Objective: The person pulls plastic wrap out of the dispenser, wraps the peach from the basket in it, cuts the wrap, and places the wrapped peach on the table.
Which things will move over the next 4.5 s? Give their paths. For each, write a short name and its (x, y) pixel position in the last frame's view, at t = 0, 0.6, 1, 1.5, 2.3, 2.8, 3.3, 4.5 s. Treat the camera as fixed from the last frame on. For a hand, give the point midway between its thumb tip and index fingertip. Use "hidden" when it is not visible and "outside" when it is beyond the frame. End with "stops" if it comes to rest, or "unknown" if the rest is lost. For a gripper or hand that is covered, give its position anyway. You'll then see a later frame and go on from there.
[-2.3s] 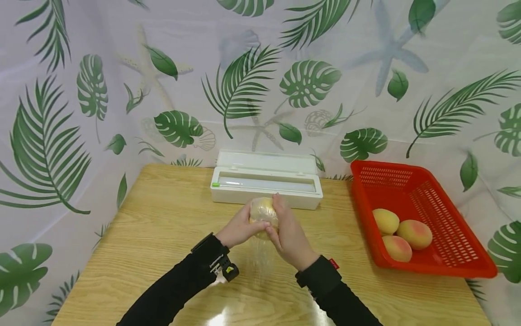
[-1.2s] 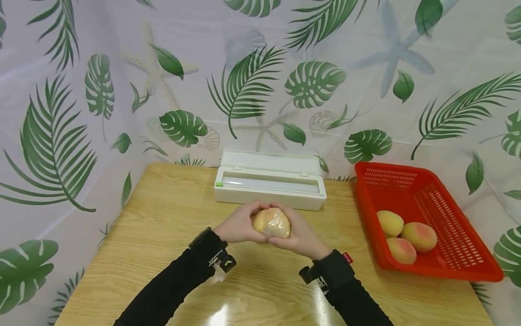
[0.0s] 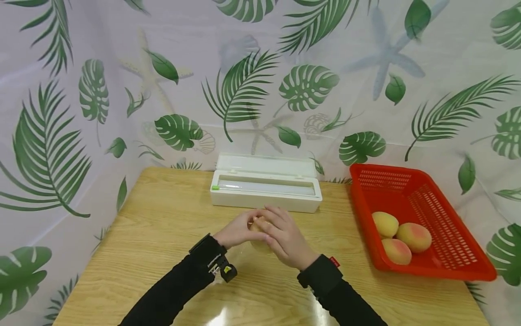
peach in clear plastic wrap: (261, 233) (269, 232) (259, 215) (251, 206) (259, 226) (246, 226) (247, 218) (257, 210)
left hand: (279, 219) (279, 223) (266, 206) (260, 200) (268, 218) (258, 218) (257, 212) (264, 204)
right hand: (267, 224) (282, 207) (295, 200) (292, 206) (295, 198) (300, 210) (291, 218) (274, 219)

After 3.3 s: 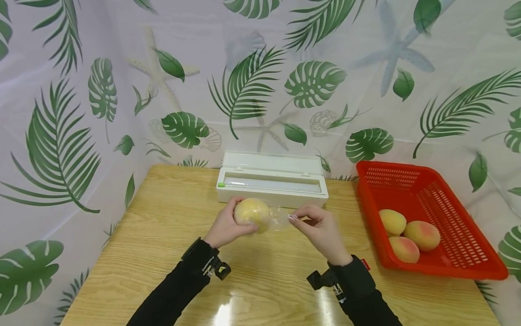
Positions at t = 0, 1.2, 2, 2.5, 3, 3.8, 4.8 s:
peach in clear plastic wrap: (252, 216) (263, 207) (271, 226) (268, 226) (266, 227) (274, 220) (272, 229)
left hand: (262, 209) (269, 201) (281, 216) (282, 218) (282, 217) (278, 207) (282, 220)
right hand: (297, 215) (279, 216) (275, 214) (282, 215) (274, 223) (293, 205) (279, 213)

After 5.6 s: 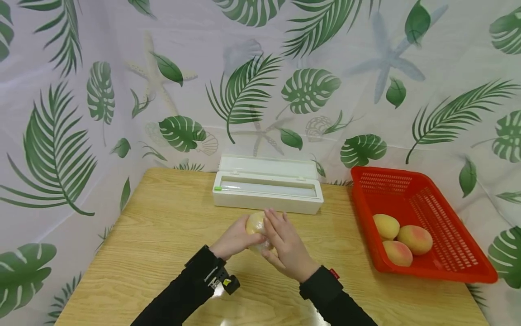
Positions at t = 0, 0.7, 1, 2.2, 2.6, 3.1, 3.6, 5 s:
peach in clear plastic wrap: (260, 230) (268, 226) (269, 227) (271, 230) (271, 229) (267, 230) (267, 219) (272, 226)
left hand: (272, 222) (277, 213) (278, 211) (280, 214) (283, 219) (265, 208) (273, 215) (284, 223)
right hand: (274, 226) (278, 212) (280, 213) (280, 207) (276, 213) (275, 209) (283, 202) unknown

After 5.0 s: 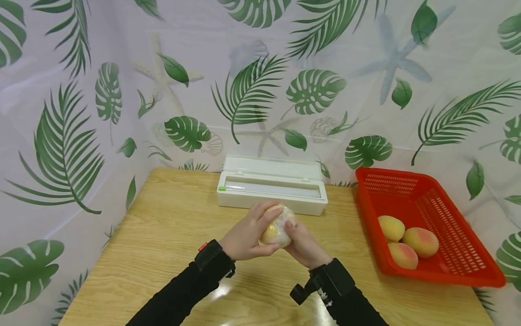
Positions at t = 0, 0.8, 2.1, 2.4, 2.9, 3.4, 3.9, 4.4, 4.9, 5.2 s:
peach in clear plastic wrap: (276, 225) (271, 224) (266, 221) (266, 229) (263, 243) (265, 249) (275, 231) (278, 225) (271, 241) (269, 243)
left hand: (289, 223) (280, 210) (270, 205) (272, 210) (275, 212) (274, 217) (278, 209) (279, 203) (281, 212) (279, 214)

